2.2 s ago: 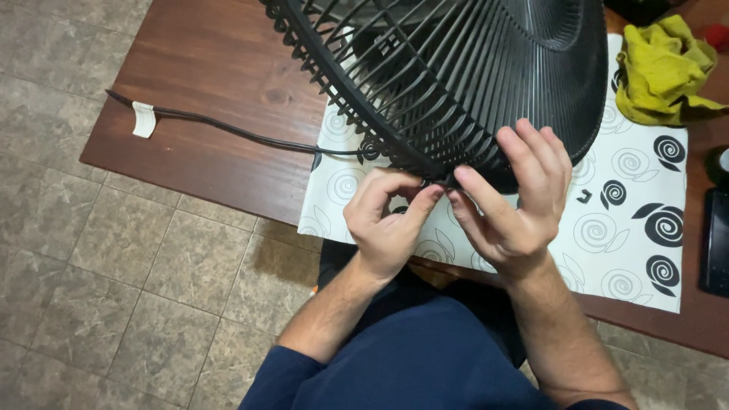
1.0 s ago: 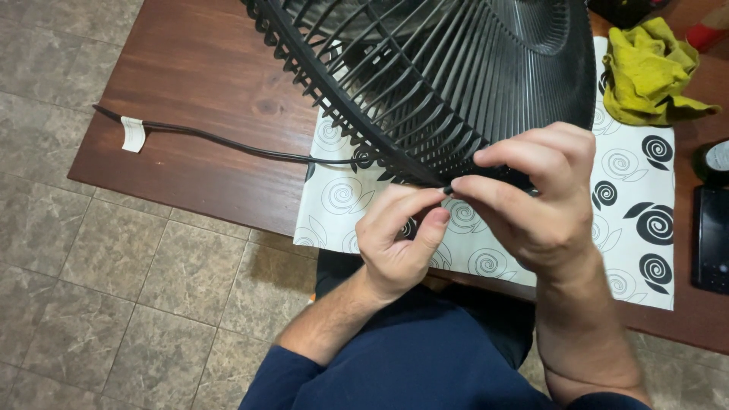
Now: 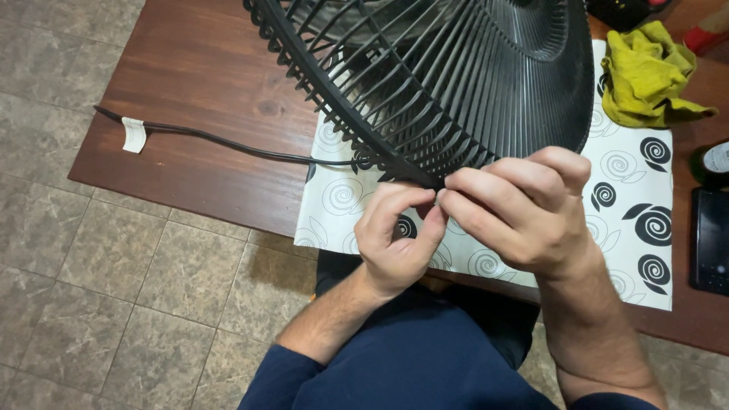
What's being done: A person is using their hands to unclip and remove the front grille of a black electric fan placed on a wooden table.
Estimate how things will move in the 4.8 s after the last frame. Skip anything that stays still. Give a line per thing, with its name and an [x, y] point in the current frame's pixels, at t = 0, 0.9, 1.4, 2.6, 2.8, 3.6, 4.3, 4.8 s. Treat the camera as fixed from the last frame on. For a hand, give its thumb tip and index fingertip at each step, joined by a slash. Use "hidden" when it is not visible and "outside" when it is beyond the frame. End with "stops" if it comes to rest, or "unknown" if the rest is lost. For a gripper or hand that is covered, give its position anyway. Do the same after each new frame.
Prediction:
small black plastic clip: [439, 190] [464, 198] [469, 199] [462, 203] [478, 202] hidden hidden hidden
left hand: [440, 206]/[428, 195] [455, 205]/[446, 201] [454, 211]/[451, 199] [457, 212]/[451, 217] [472, 223]/[471, 216] [480, 260]/[476, 250] [464, 249]/[454, 234] [376, 217]/[350, 195]
right hand: [448, 198]/[444, 193] [472, 198]/[480, 176] [470, 199]/[477, 180] [465, 195]/[476, 179] [466, 200]/[470, 181] [525, 217]/[535, 229] [568, 206]/[573, 187] [590, 183]/[609, 166]

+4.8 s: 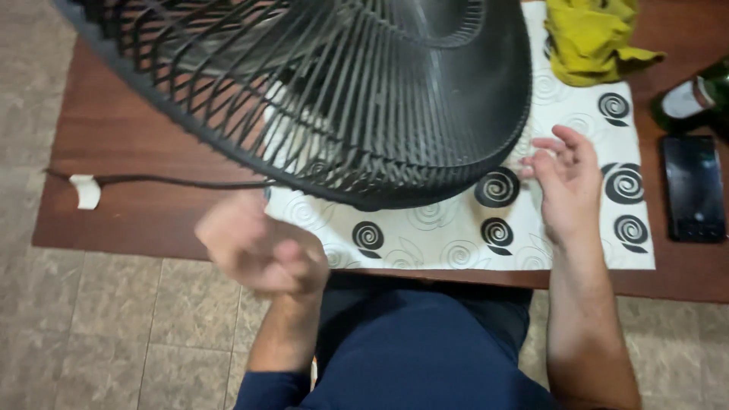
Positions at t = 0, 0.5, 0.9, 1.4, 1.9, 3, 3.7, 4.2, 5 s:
black electric fan: [330, 71] [350, 74] [346, 80] [343, 81] [363, 70] [352, 57] [340, 61] [330, 35] [303, 17]
left hand: [284, 245]/[265, 224] [322, 163]/[262, 112] [382, 205]/[274, 142] [430, 204]/[307, 156] [388, 232]/[360, 190] [270, 106]/[272, 105] [238, 119]/[162, 33] [348, 238]/[258, 188] [349, 198]/[263, 142]
right hand: [539, 154]/[555, 132] [523, 164]/[436, 161] [517, 137]/[468, 109] [566, 106]/[471, 77] [535, 94]/[485, 68] [532, 83]/[484, 71] [539, 88]/[499, 54] [568, 78]/[524, 56] [391, 235]/[421, 130]

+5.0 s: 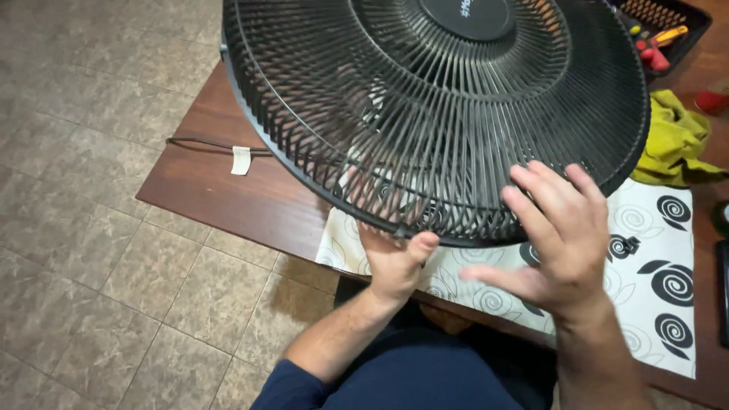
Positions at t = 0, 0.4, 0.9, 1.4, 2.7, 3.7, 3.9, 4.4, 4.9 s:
black electric fan: [435, 91] [439, 95] [442, 98] [439, 97] [434, 101] [432, 106] [432, 107] [437, 107] [431, 109]
left hand: [432, 237]/[367, 174] [431, 232]/[375, 188] [413, 216]/[398, 190] [401, 215]/[380, 184] [406, 218]/[381, 176] [413, 220]/[414, 222] [408, 225]/[409, 227] [437, 223]/[430, 217] [420, 220]/[416, 218]
right hand: [456, 279]/[509, 195] [416, 272]/[459, 225] [395, 242]/[426, 230] [396, 252]/[418, 229] [394, 249]/[429, 228] [412, 251]/[448, 180] [412, 252]/[449, 179] [429, 250]/[465, 172] [422, 249]/[459, 171]

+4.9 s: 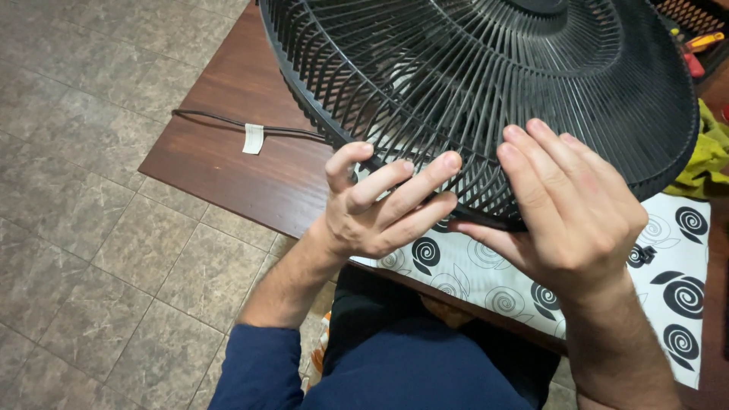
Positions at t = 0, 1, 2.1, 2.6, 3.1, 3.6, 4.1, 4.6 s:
black electric fan: [481, 77] [485, 74] [485, 69] [493, 70] [495, 65] [493, 61] stops
left hand: [453, 198]/[450, 196] [460, 208]/[464, 199] [467, 199]/[457, 192] [465, 193]/[462, 181] [444, 174]/[447, 169] [464, 163]/[453, 166] [474, 168]/[446, 179] [472, 167]/[444, 180]
right hand: [456, 228]/[502, 148] [456, 227]/[500, 151] [502, 212]/[489, 161] [459, 206]/[514, 131] [461, 193]/[526, 113] [463, 194]/[526, 112] [466, 195]/[525, 111] [469, 196]/[522, 109]

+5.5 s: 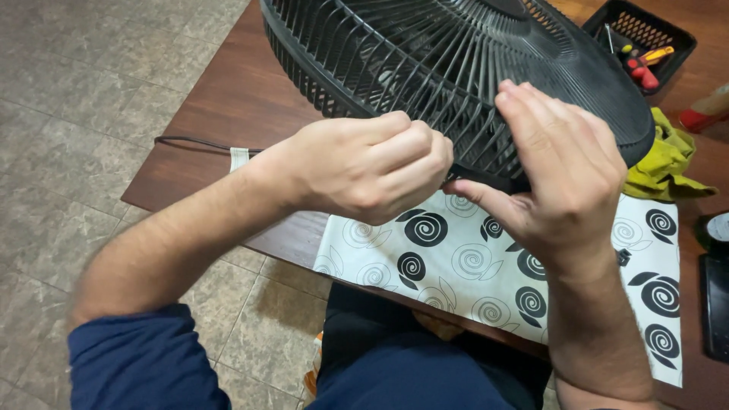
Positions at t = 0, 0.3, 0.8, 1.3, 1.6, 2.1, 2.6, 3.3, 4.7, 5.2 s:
black electric fan: [458, 64] [458, 67] [458, 68] [459, 65] [464, 56] [461, 68] [453, 80] [438, 94] [450, 92] [461, 84]
small black plastic clip: hidden [440, 175] [437, 175] [433, 174] [428, 166] hidden hidden hidden hidden hidden
left hand: [447, 174]/[445, 145] [443, 161]/[443, 148] [450, 157]/[425, 166] [434, 160]/[423, 163] [409, 160]/[417, 155] [410, 178]/[426, 186] [357, 169]/[403, 145] [328, 203]/[363, 155] [421, 219]/[349, 151] [504, 252]/[432, 191]
right hand: [442, 185]/[501, 98] [441, 180]/[501, 97] [444, 187]/[499, 103] [436, 185]/[497, 96] [452, 163]/[518, 72] [457, 185]/[508, 96] [475, 189]/[536, 118] [457, 238]/[516, 174] [665, 138]/[621, 103] unknown

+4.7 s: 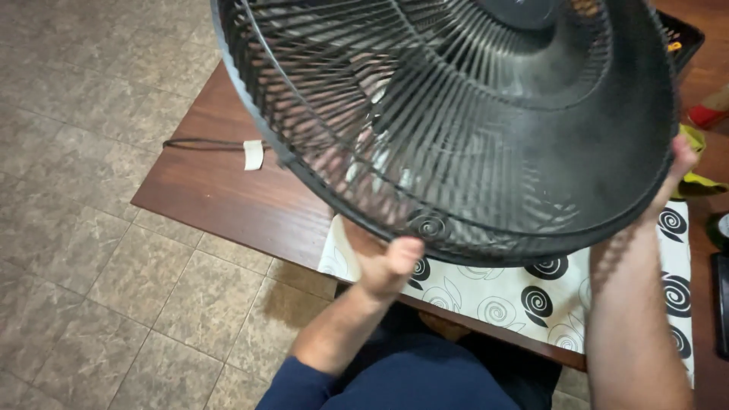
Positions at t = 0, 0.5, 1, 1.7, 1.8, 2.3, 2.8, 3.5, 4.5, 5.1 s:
black electric fan: [450, 102] [461, 95] [468, 98] [468, 87] [467, 86] [475, 72] [481, 61] [491, 60] [493, 68] [490, 69]
left hand: [422, 232]/[348, 164] [506, 263]/[433, 202] [505, 254]/[500, 242] [487, 264]/[488, 271] [493, 237]/[501, 240] [498, 211]/[506, 207] [504, 233]/[509, 226] [490, 215]/[499, 207] [520, 204]/[536, 180] [523, 191]/[536, 171]

